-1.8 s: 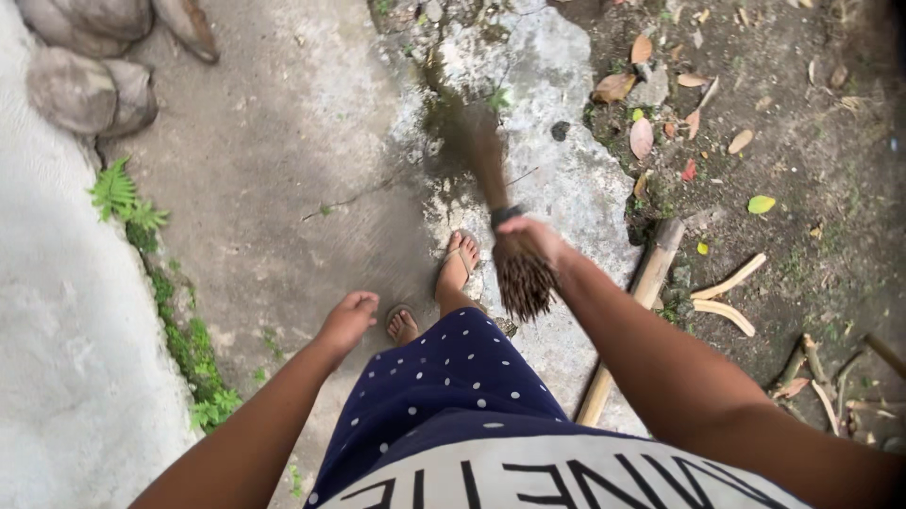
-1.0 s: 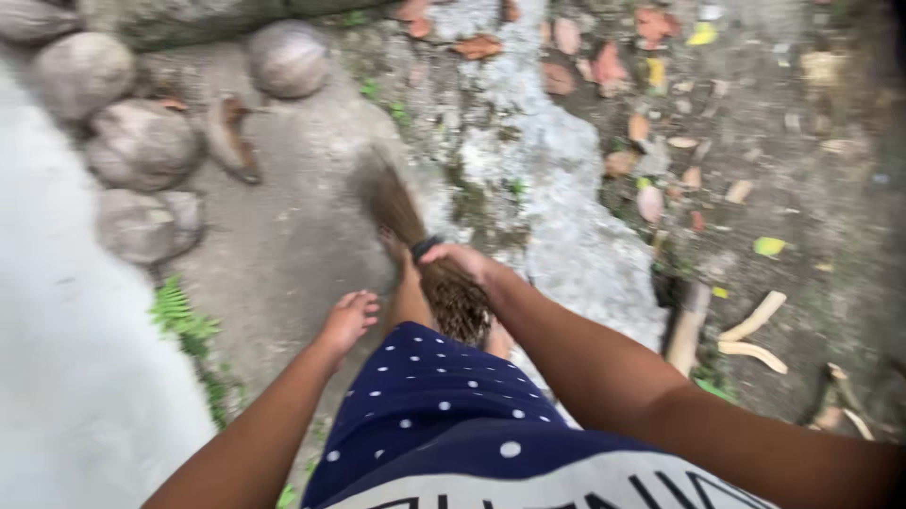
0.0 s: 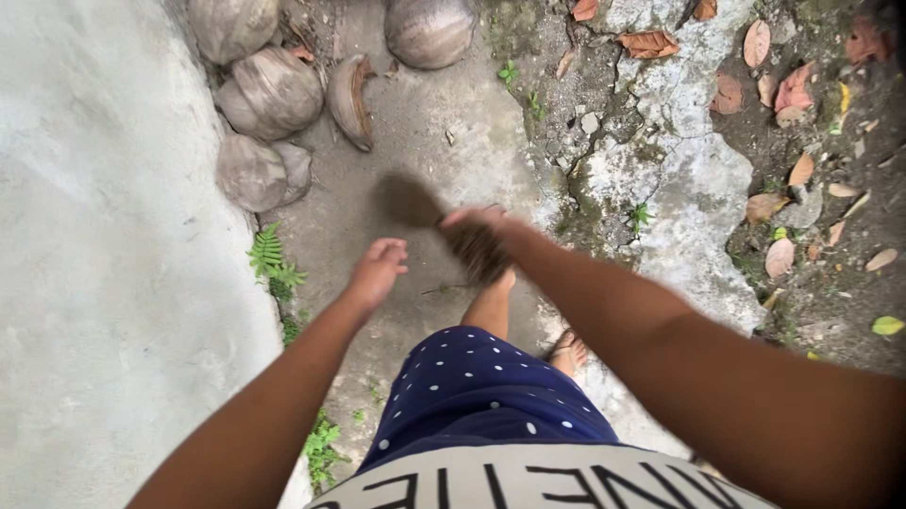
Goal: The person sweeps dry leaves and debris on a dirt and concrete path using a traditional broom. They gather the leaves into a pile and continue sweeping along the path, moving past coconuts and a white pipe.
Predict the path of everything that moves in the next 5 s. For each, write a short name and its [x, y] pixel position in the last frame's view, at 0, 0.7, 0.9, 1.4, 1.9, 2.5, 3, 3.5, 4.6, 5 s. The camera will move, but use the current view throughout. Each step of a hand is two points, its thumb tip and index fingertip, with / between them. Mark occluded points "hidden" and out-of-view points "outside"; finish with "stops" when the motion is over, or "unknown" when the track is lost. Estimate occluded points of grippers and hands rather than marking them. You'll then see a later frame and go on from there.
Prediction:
stick broom with black band: [436, 221] [596, 71] [740, 25] outside outside outside outside outside [889, 120] [886, 76]
left hand: [394, 250]/[400, 250] [426, 260]/[428, 261] [432, 233]/[437, 237] [526, 196]/[526, 200] [515, 148]/[524, 166] [552, 105]/[557, 125] [549, 143]/[545, 159] [676, 44]/[671, 59] outside outside/[796, 16]
right hand: [488, 198]/[474, 205] [608, 87]/[589, 98] [661, 20]/[636, 33] outside outside outside outside/[862, 9] outside/[898, 152] [826, 125]/[805, 131] [861, 73]/[825, 88]

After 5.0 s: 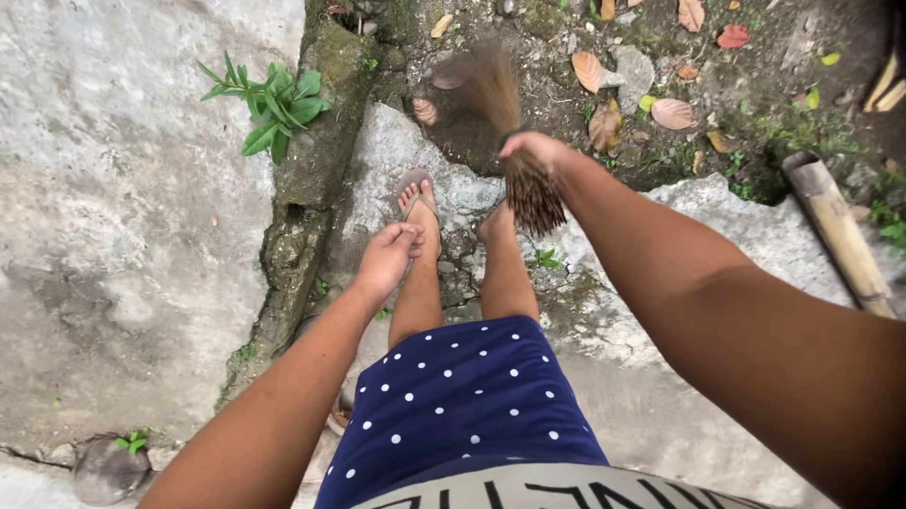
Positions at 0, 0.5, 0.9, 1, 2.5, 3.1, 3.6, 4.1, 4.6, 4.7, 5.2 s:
stick broom with black band: [508, 124] [519, 128] [484, 100] [514, 50] [508, 96] [498, 60] [654, 27] outside outside outside outside
left hand: [405, 232]/[417, 234] [407, 232]/[417, 235] [416, 232]/[427, 233] [413, 227]/[423, 228] [419, 198]/[434, 203] [444, 219]/[453, 222] [461, 186]/[462, 182] outside outside outside outside
right hand: [493, 159]/[495, 170] [520, 151]/[518, 177] [497, 120]/[492, 136] [506, 69]/[504, 79] [490, 148]/[478, 162] [508, 82]/[507, 101] [643, 128]/[638, 122] [767, 223]/[763, 161] outside outside [649, 77]/[690, 69]

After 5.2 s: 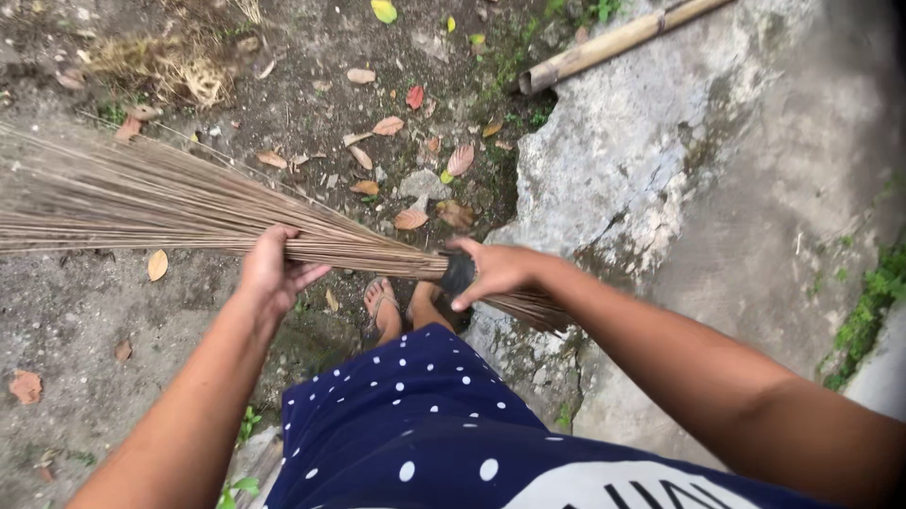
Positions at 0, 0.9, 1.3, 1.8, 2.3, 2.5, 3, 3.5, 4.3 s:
stick broom with black band: [311, 238] [429, 243] [441, 205] [463, 161] [470, 121] [529, 121] [531, 135] [483, 121] [295, 125]
left hand: [301, 227]/[316, 234] [324, 286]/[337, 292] [325, 277]/[339, 285] [338, 246]/[350, 255] [413, 192]/[423, 203] [411, 191]/[420, 201] [410, 196]/[420, 205] [392, 199]/[403, 207] [217, 127]/[258, 134]
right hand: [449, 298]/[447, 241] [432, 259]/[424, 268] [459, 237]/[452, 243] [485, 187]/[479, 190] [507, 149]/[495, 149] [524, 142]/[522, 149] [527, 159]/[528, 162] [470, 146]/[470, 158] [444, 125]/[433, 103]

